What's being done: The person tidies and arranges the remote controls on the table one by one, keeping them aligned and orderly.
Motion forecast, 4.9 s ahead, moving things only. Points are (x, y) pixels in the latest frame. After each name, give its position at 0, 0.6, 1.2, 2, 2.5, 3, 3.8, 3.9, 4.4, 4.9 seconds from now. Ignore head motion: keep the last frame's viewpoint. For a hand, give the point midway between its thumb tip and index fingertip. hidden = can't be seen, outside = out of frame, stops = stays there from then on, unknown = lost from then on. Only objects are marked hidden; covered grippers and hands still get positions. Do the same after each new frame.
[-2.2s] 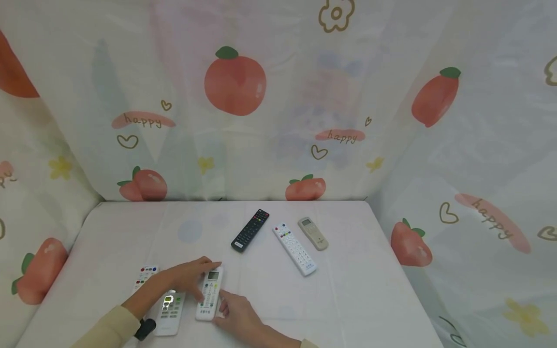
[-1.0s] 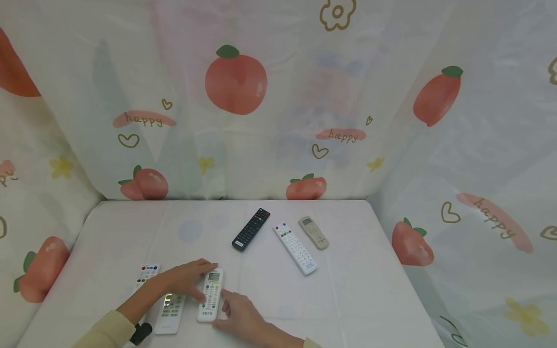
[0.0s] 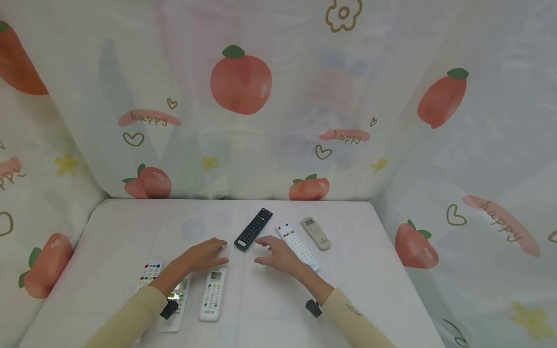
black remote control: (253, 229) (253, 229) (251, 229) (251, 235) (252, 241) (253, 247) (255, 264) (255, 267) (253, 279) (251, 289)
left hand: (238, 251) (247, 246) (249, 245) (249, 253) (252, 261) (255, 269) (259, 289) (259, 292) (258, 305) (257, 316)
right hand: (265, 249) (273, 221) (274, 219) (272, 224) (270, 226) (269, 232) (269, 246) (269, 248) (267, 259) (263, 268)

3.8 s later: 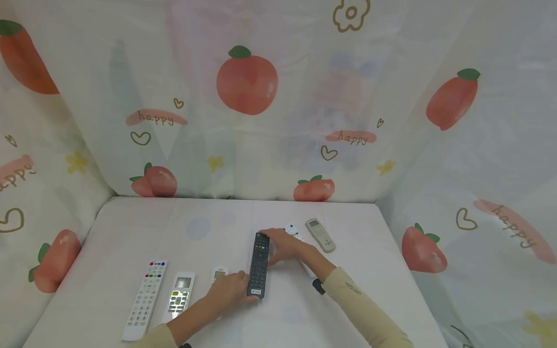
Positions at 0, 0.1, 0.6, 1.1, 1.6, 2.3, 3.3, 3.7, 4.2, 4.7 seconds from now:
black remote control: (259, 265) (258, 268) (257, 280) (254, 290) stops
left hand: (263, 290) (262, 293) (262, 306) (260, 318) (259, 319) (256, 320) (264, 292) (274, 275) (292, 266) (304, 258)
right hand: (273, 247) (273, 249) (271, 260) (267, 269) (265, 271) (266, 270) (282, 260) (299, 254) (316, 251) (323, 253)

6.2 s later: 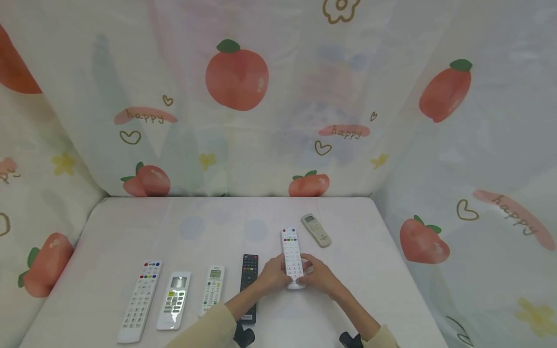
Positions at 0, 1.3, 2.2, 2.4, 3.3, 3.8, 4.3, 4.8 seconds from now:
long white TV remote with colored buttons: (292, 258) (287, 283) (286, 286) stops
left hand: (299, 265) (294, 291) (294, 294) (294, 294) (293, 273) (308, 253) (315, 239) (314, 228)
right hand: (308, 267) (303, 293) (302, 296) (302, 296) (309, 290) (319, 276) (334, 253) (340, 245)

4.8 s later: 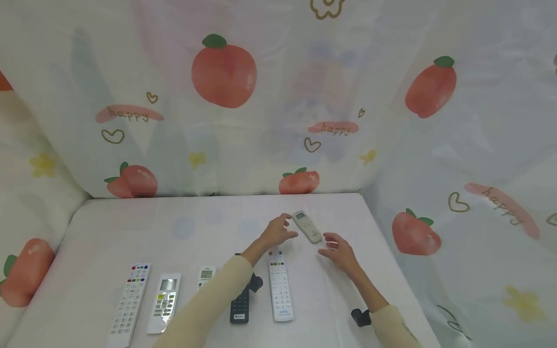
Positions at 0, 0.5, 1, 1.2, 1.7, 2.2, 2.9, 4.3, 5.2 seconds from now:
small beige remote with display: (307, 227) (307, 227) (308, 226) (308, 227) (308, 229) (308, 233) (316, 242) (319, 269) (319, 281)
left hand: (305, 225) (307, 221) (309, 220) (310, 221) (308, 223) (307, 223) (316, 228) (319, 252) (321, 263)
right hand: (331, 241) (329, 239) (329, 238) (329, 238) (328, 240) (329, 244) (333, 254) (334, 280) (333, 293)

